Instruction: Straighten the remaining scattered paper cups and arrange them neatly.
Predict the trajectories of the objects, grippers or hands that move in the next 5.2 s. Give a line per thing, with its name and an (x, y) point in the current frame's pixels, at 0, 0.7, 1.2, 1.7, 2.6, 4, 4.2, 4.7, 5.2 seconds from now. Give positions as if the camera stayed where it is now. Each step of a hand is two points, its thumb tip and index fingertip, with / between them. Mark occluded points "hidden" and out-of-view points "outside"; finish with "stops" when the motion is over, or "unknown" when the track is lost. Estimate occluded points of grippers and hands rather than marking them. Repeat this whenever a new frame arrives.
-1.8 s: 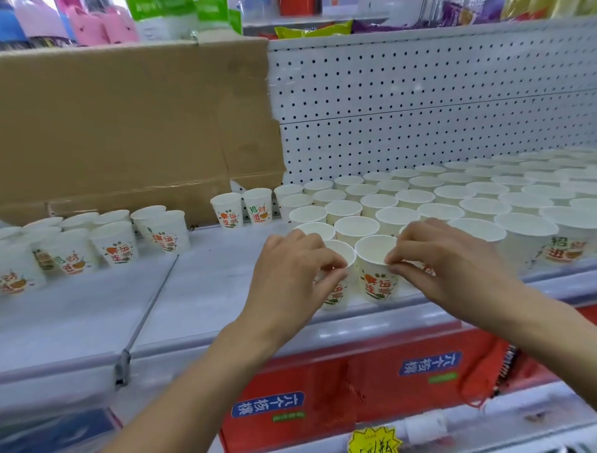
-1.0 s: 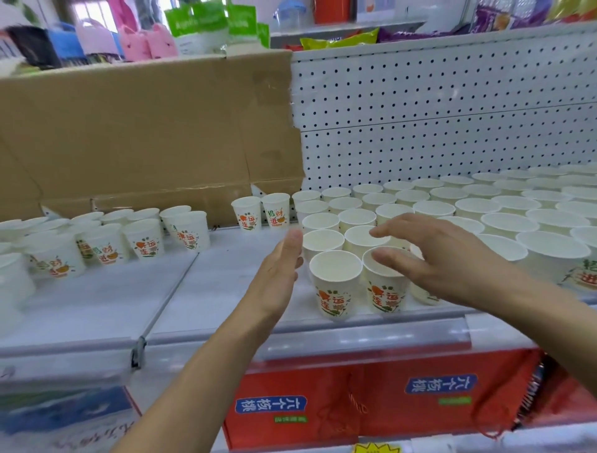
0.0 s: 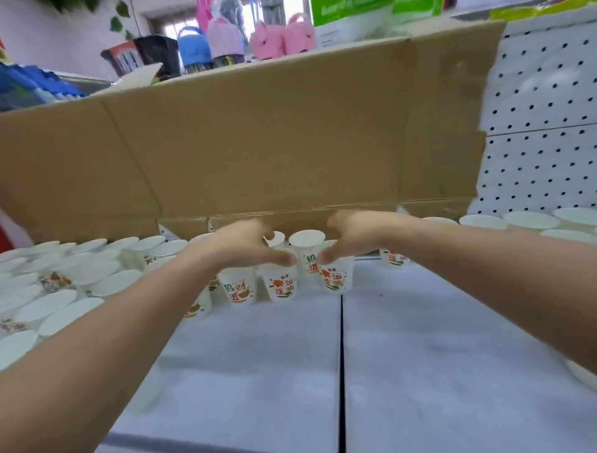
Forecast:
white printed paper cup: (279, 278) (400, 273) (410, 263) (409, 258) stops
white printed paper cup: (336, 269) (454, 262) (461, 262) (465, 258) stops
white printed paper cup: (238, 283) (238, 283) (238, 283) (238, 283) (238, 283) (428, 302) (429, 297) (427, 287) (427, 287)
white printed paper cup: (307, 250) (307, 250) (307, 250) (307, 250) (307, 250) (492, 299) (493, 298) (492, 292) (492, 292)
left hand: (295, 259)/(271, 237) (417, 261)/(392, 233) (428, 261)/(405, 225) (412, 272)/(379, 221) (299, 243)/(284, 211) (467, 301)/(423, 244) (465, 299)/(425, 246) (436, 300)/(395, 248) (44, 368)/(32, 319)
right hand: (317, 261)/(329, 232) (432, 258)/(430, 217) (442, 264)/(439, 219) (426, 254)/(427, 212) (335, 247)/(331, 215) (461, 293)/(474, 243) (462, 293)/(476, 244) (436, 296)/(409, 242) (58, 417)/(112, 309)

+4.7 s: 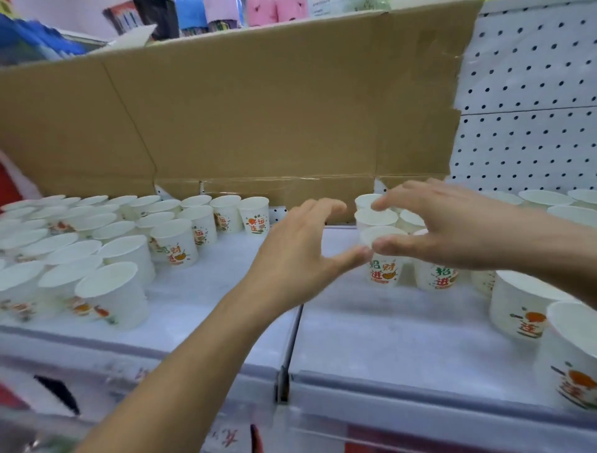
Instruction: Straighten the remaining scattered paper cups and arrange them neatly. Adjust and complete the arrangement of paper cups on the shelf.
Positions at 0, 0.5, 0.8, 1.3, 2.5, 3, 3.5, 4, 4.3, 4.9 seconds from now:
white printed paper cup: (71, 288) (71, 288) (69, 290) (103, 293) (396, 302) (396, 294) (383, 297) (383, 297) (389, 297) (398, 288)
white printed paper cup: (114, 295) (114, 295) (107, 296) (153, 299) (450, 301) (458, 299) (432, 314) (445, 305) (450, 301) (463, 292)
left hand: (373, 248)/(350, 205) (48, 283)/(39, 245) (76, 286)/(64, 250) (119, 286)/(112, 244) (437, 299)/(389, 240) (439, 291)/(383, 237) (305, 316)/(291, 272) (387, 318)/(359, 250) (410, 333)/(379, 260) (401, 328)/(369, 253)
right hand: (369, 241)/(363, 202) (58, 314)/(104, 241) (70, 305)/(109, 247) (133, 303)/(170, 237) (433, 299)/(439, 237) (432, 291)/(452, 234) (372, 274)/(375, 248) (435, 283)/(446, 271) (451, 294)/(453, 287) (441, 295)/(432, 259)

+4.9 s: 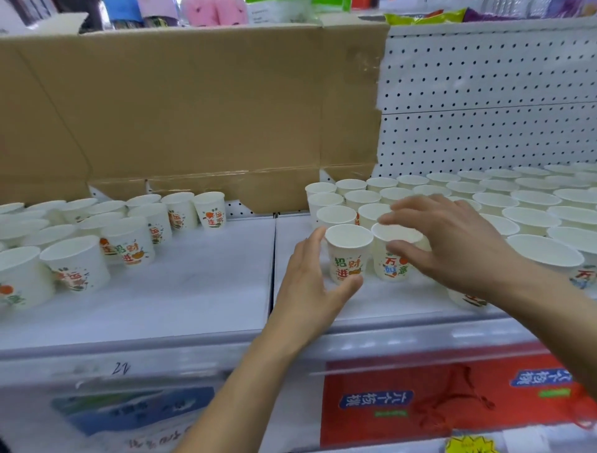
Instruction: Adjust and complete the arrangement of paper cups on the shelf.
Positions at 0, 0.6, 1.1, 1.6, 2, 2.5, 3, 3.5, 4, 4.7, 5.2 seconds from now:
white printed paper cup: outside outside outside (247, 275) (366, 281) stops
white printed paper cup: (76, 264) (76, 264) (70, 270) (313, 267) (421, 277) (414, 279) (415, 278) hidden hidden hidden hidden
white printed paper cup: (129, 241) (129, 241) (129, 241) (129, 241) (129, 241) (129, 241) (129, 241) (129, 241) (128, 240) (208, 213) (254, 201)
white printed paper cup: (211, 209) (211, 209) (211, 209) (211, 209) (211, 209) (211, 209) (211, 209) (211, 209) (205, 208) (247, 188) (277, 197)
left hand: (361, 275)/(330, 221) outside outside (230, 288)/(241, 270) (373, 278)/(378, 266) (377, 272)/(384, 265) (379, 279)/(382, 265) (297, 288)/(292, 242) (99, 229)/(108, 219) (196, 198)/(199, 201) (244, 192)/(250, 195)
right hand: (387, 244)/(377, 220) (38, 267)/(30, 250) (51, 259)/(58, 260) (324, 275)/(324, 271) (444, 289)/(444, 287) (435, 277)/(428, 274) (444, 287)/(442, 282) (329, 281)/(311, 254) (202, 198)/(199, 191) (252, 178)/(254, 181) (285, 188)/(287, 192)

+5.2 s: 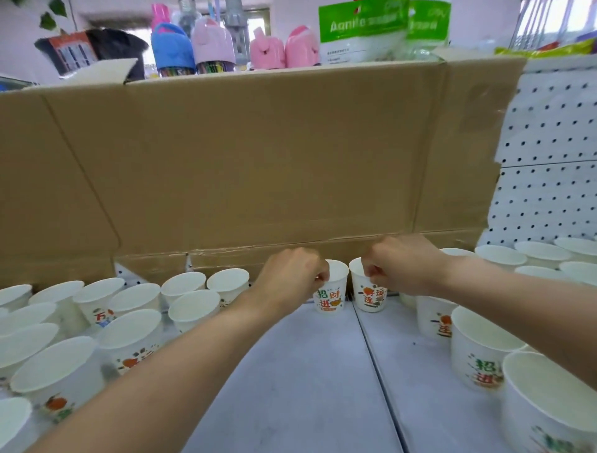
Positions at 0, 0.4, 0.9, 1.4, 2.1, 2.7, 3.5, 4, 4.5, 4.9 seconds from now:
white printed paper cup: (195, 308) (195, 308) (202, 322) (257, 360) (337, 324) (344, 317) hidden hidden (342, 303) (342, 303)
white printed paper cup: (229, 285) (229, 285) (228, 296) (324, 346) (399, 319) (392, 314) hidden hidden hidden (390, 297)
white printed paper cup: (61, 378) (61, 378) (61, 378) (61, 378) (61, 378) (61, 378) (61, 378) (63, 384) (288, 374) (347, 369)
white printed paper cup: (132, 341) (132, 341) (132, 341) (132, 341) (132, 341) (132, 341) (132, 341) (136, 349) (385, 335) (413, 361)
left hand: (319, 273)/(325, 277) (293, 281)/(293, 254) (190, 327)/(192, 320) (265, 377)/(260, 338) (353, 329)/(333, 274) (364, 318)/(336, 270) (87, 340)/(80, 304) (67, 387)/(83, 320) (311, 381)/(289, 311) (383, 373)/(335, 306)
right hand: (375, 268)/(380, 274) (328, 271)/(322, 260) (234, 288)/(235, 290) (328, 362)/(323, 320) (377, 324)/(380, 259) (371, 315)/(380, 260) (160, 339)/(169, 290) (98, 357)/(126, 295) (355, 354)/(353, 258) (383, 362)/(397, 293)

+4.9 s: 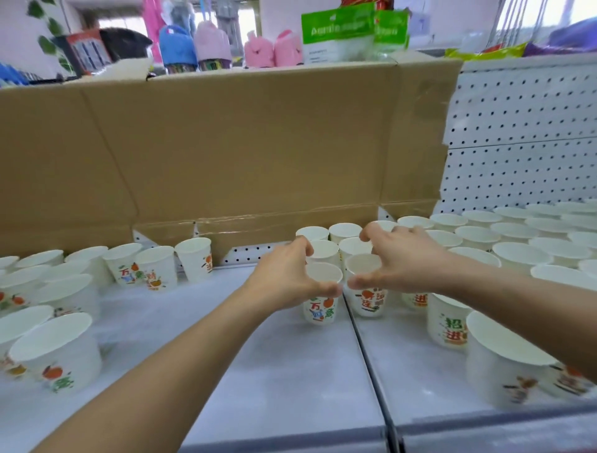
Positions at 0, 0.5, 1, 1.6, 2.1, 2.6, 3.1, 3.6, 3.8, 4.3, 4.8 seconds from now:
white printed paper cup: (321, 293) (330, 290) hidden hidden (331, 274) (331, 274) (331, 274) (331, 274) (331, 274) (331, 274) hidden
white printed paper cup: (368, 285) (373, 286) hidden hidden hidden hidden (374, 272) (374, 272) (374, 272) hidden hidden
white printed paper cup: outside outside outside outside outside (156, 347) (338, 328) (347, 325) (347, 323) (347, 303) (347, 303)
white printed paper cup: (58, 353) (58, 353) (58, 353) (63, 353) (94, 355) (268, 320) (396, 322) (395, 316) (396, 314) (395, 296) (395, 296)
left hand: (345, 290)/(314, 252) (357, 284)/(317, 241) (268, 336)/(237, 291) outside outside (169, 345)/(152, 292) (378, 319)/(327, 286) (381, 320)/(332, 272) (383, 317)/(330, 271) (164, 343)/(148, 307) outside
right hand: (345, 282)/(360, 241) (347, 286)/(367, 242) (256, 322)/(252, 267) outside/(48, 300) (12, 379)/(78, 293) (225, 328)/(248, 253) (372, 322)/(373, 267) (380, 320)/(380, 263) (380, 318)/(382, 262) (169, 340)/(174, 301) outside

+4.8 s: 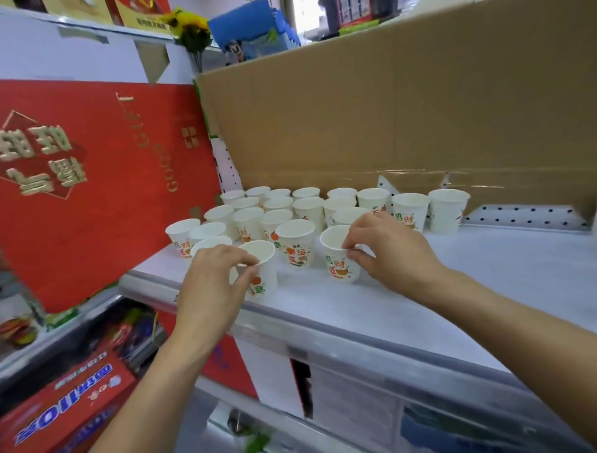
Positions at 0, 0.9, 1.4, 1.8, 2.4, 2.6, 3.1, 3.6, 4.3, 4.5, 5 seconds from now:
white printed paper cup: (258, 268) outside outside outside outside outside outside hidden hidden hidden hidden
white printed paper cup: (340, 253) outside outside outside outside outside hidden hidden hidden hidden hidden
white printed paper cup: (409, 211) (409, 211) (409, 211) (409, 211) (409, 211) (409, 211) (409, 211) (415, 212) (512, 210) (517, 209) (518, 207)
white printed paper cup: (448, 210) (448, 210) (448, 210) (448, 210) (448, 210) (448, 210) (448, 210) (449, 207) (560, 216) (562, 209) (568, 209)
left hand: (255, 269)/(256, 262) outside outside outside outside outside (466, 218)/(465, 212) (408, 197)/(413, 200) (508, 200)/(514, 203) (515, 200)/(518, 202) (523, 200)/(523, 187)
right hand: (345, 247)/(340, 241) outside outside outside outside outside (577, 210)/(554, 205) (473, 191)/(480, 197) (573, 210)/(579, 206) (567, 204)/(582, 202) (558, 202)/(552, 189)

